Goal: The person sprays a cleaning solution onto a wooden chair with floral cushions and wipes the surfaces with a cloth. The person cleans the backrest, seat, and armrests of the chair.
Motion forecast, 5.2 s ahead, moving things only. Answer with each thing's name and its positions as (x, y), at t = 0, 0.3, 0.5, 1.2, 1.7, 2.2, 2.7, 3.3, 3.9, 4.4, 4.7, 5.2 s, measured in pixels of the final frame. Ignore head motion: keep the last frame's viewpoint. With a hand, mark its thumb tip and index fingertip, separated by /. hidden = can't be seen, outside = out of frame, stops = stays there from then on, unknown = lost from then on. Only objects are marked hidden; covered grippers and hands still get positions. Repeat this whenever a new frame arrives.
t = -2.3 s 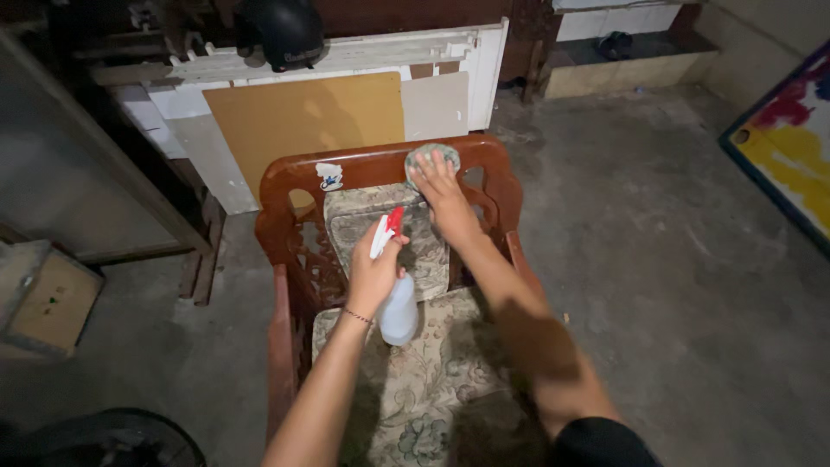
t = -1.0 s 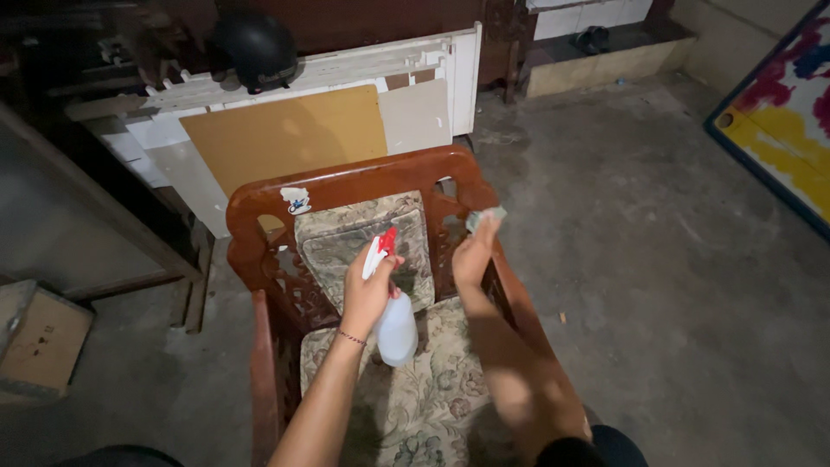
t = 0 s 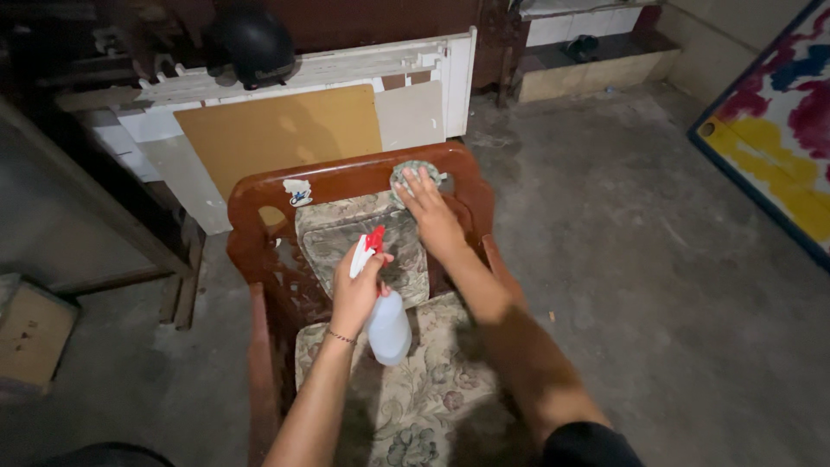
white spray bottle with red nozzle: (386, 313) (388, 311) (390, 311) (386, 315) (371, 326) (390, 322) (386, 325) (385, 326) (391, 327) (396, 315) (398, 306) (400, 308)
green checkered cloth: (415, 179) (439, 170) (443, 186) (446, 284) (438, 279) (431, 175) (477, 185) (481, 169) (473, 171) (475, 182) (456, 185) (469, 183)
left hand: (378, 256)/(382, 238) (379, 255)/(382, 242) (382, 255)/(385, 246) (378, 264)/(383, 256) (361, 271)/(368, 263) (379, 267)/(386, 259) (375, 271)/(381, 255) (374, 274)/(379, 259) (382, 273)/(389, 267) (390, 260)/(395, 250) (391, 251)/(395, 240) (393, 253)/(396, 242)
right hand: (427, 213)/(396, 184) (440, 204)/(420, 171) (444, 221)/(427, 189) (441, 306)/(435, 279) (440, 272)/(442, 264) (440, 179)/(439, 166) (500, 173)/(502, 151) (445, 181)/(466, 146) (444, 184)/(455, 153) (464, 200)/(468, 160) (443, 208)/(443, 165) (435, 191)/(461, 153)

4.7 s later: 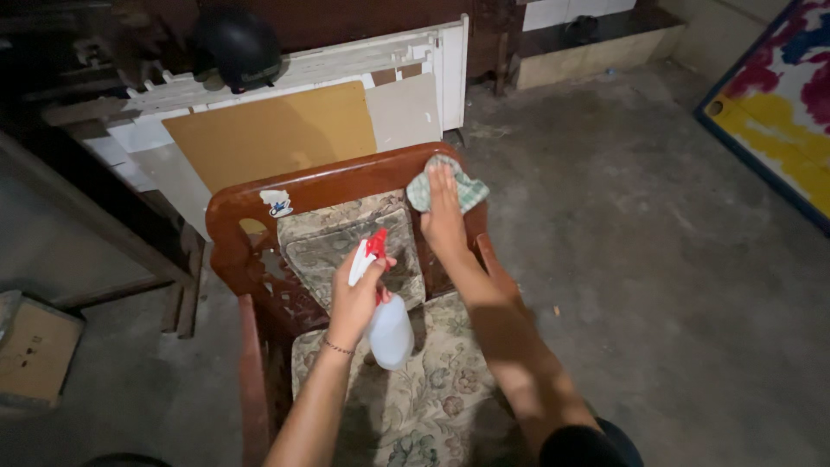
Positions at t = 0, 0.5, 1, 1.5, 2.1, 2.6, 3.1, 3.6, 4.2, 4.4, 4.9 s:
green checkered cloth: (446, 187) (459, 184) (473, 201) (461, 205) (464, 201) (453, 180) (473, 199) (463, 212) (460, 188) (471, 218) (456, 226)
left hand: (379, 259)/(383, 247) (380, 261)/(385, 249) (384, 262)/(389, 253) (386, 262)/(392, 256) (388, 264)/(394, 256) (386, 262)/(391, 256) (388, 264)/(396, 255) (388, 264)/(394, 258) (390, 266)/(397, 256) (391, 269)/(397, 259) (383, 273)/(390, 264)
right hand: (434, 210)/(432, 166) (425, 193)/(449, 154) (462, 218)/(465, 173) (430, 211)/(448, 176) (443, 215)/(432, 182) (427, 195)/(432, 150) (456, 207)/(465, 166) (443, 228)/(437, 192) (422, 199)/(445, 156) (437, 222)/(475, 189) (449, 207)/(493, 201)

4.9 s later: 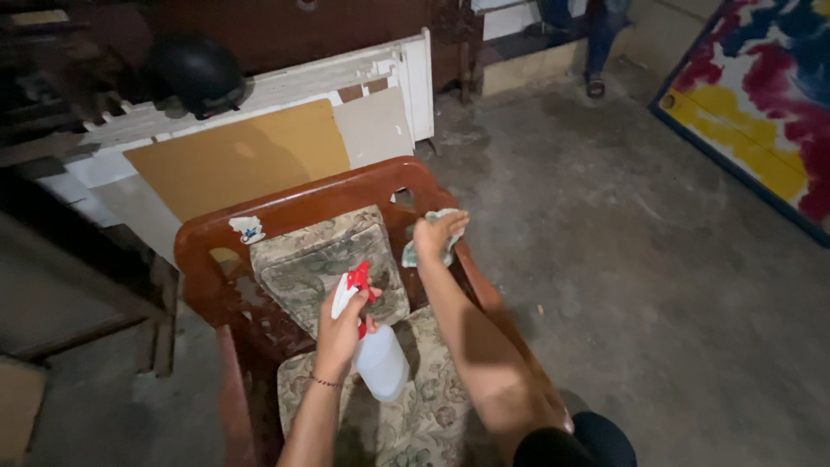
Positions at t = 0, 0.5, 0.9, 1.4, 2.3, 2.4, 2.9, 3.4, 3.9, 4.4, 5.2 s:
white spray bottle with red nozzle: (377, 345) (357, 356) (319, 360) (283, 382) (255, 409) (257, 409) (254, 413) (248, 391) (241, 406) (239, 415) (244, 426)
green checkered cloth: (433, 237) (429, 202) (367, 197) (295, 225) (258, 243) (255, 251) (252, 253) (285, 227) (260, 234) (255, 254) (253, 245)
left hand: (362, 292)/(368, 282) (339, 301)/(347, 290) (294, 310)/(301, 296) (251, 334)/(257, 322) (220, 362)/(228, 344) (222, 361)/(227, 345) (219, 364)/(225, 349) (213, 340)/(216, 334) (207, 357)/(207, 344) (204, 365)/(206, 349) (211, 373)/(211, 363)
right hand: (425, 220)/(468, 211) (398, 202)/(422, 164) (321, 222)/(326, 174) (257, 257)/(243, 216) (234, 276)/(196, 249) (236, 291)/(201, 265) (236, 289)/(199, 261) (271, 248)/(241, 210) (250, 267)/(211, 241) (239, 288)/(199, 263) (237, 279)/(201, 254)

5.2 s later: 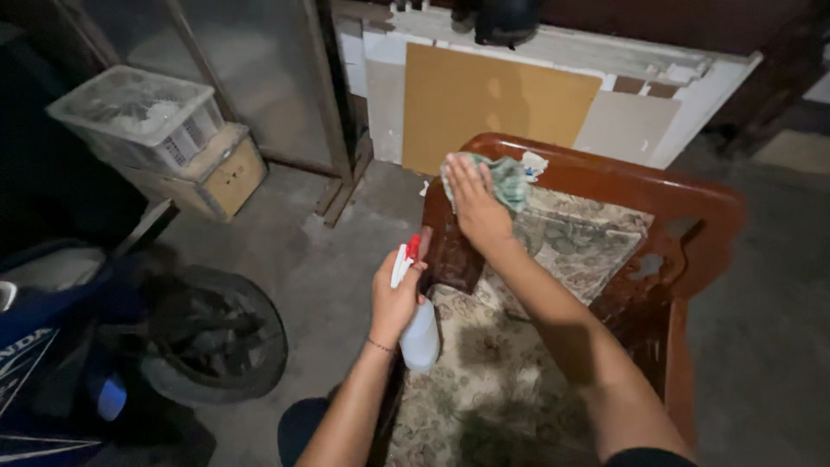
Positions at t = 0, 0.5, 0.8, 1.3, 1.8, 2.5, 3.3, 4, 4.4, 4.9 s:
white spray bottle with red nozzle: (419, 319) (425, 324) (427, 334) (423, 346) (422, 365) (433, 382) (430, 383) (426, 392) stops
green checkered cloth: (492, 180) (477, 197) (480, 195) (471, 198) (462, 224) (445, 246) (430, 253) (424, 265) (421, 251) (423, 251)
left hand: (418, 264)/(419, 256) (419, 269)/(420, 264) (422, 277)/(421, 277) (414, 292)/(412, 288) (409, 310)/(403, 305) (418, 325)/(407, 315) (414, 328)/(404, 317) stops
right hand: (461, 201)/(451, 165) (453, 220)/(438, 187) (449, 211)/(439, 176) (444, 217)/(434, 185) (441, 245)/(427, 220) (429, 265)/(422, 236) (419, 274)/(411, 246) (418, 289)/(404, 263) (433, 262)/(419, 238) (432, 263)/(424, 239)

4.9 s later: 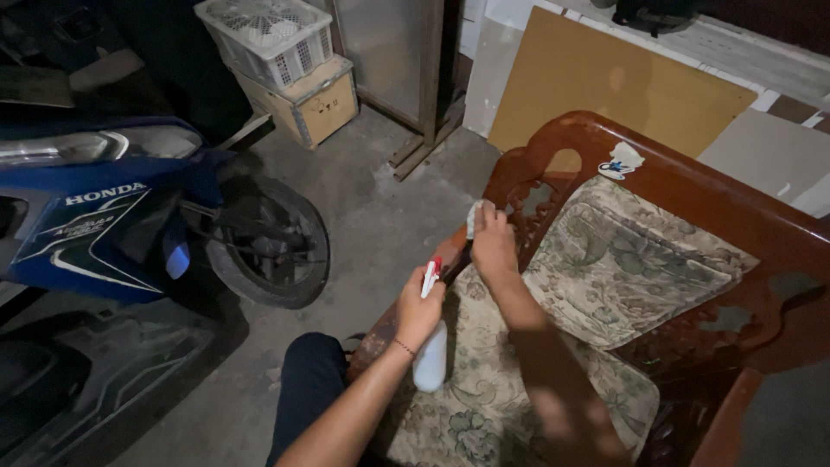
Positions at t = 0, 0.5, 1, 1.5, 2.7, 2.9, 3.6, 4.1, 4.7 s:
white spray bottle with red nozzle: (432, 342) (432, 342) (429, 341) (428, 341) (434, 346) (436, 345) (425, 344) (421, 351) (410, 364)
green checkered cloth: (476, 218) (466, 228) (506, 211) (487, 221) (474, 215) (482, 205) (462, 226) (458, 235) (445, 256)
left hand: (437, 282)/(435, 272) (440, 283)/(436, 281) (437, 284)/(436, 277) (436, 283)/(433, 271) (443, 290)/(440, 286) (446, 288)/(445, 286) (431, 289)/(432, 287) (428, 296)/(430, 291) (414, 305)/(418, 295)
right hand: (481, 232)/(481, 206) (459, 235)/(460, 219) (485, 214)/(483, 198) (471, 242)/(471, 211) (486, 240)/(473, 211) (486, 237)/(483, 200) (475, 253)/(455, 218) (467, 268)/(454, 231) (452, 276)/(443, 243)

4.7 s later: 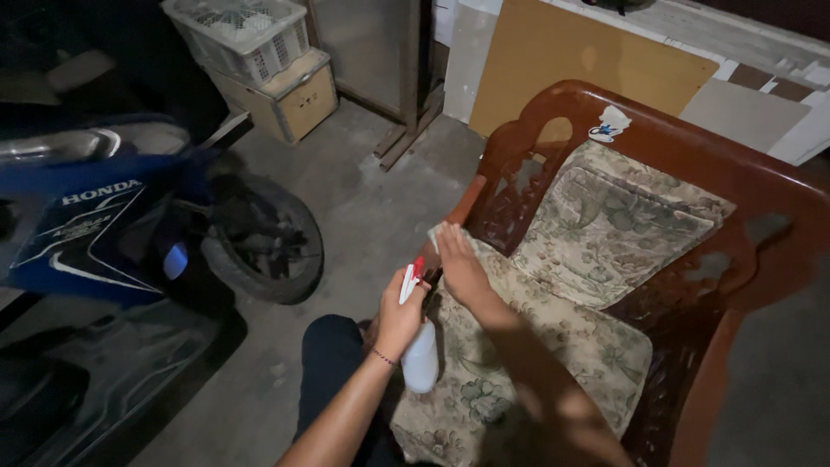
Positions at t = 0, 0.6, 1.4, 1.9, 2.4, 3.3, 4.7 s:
white spray bottle with red nozzle: (420, 341) (414, 348) (402, 361) (396, 367) (389, 386) (376, 394) (367, 389)
green checkered cloth: (445, 239) (443, 240) (447, 230) (454, 242) (447, 232) (437, 265) (415, 320)
left hand: (420, 285)/(423, 276) (415, 292)/(417, 280) (406, 302)/(409, 294) (407, 309)/(406, 304) (399, 323)/(397, 317) (390, 329)/(389, 319) (376, 326)/(379, 318)
right hand: (452, 258)/(442, 227) (445, 259)/(437, 230) (448, 246)/(444, 221) (444, 254)/(438, 233) (458, 251)/(446, 225) (451, 289)/(428, 261) (400, 375)/(385, 356)

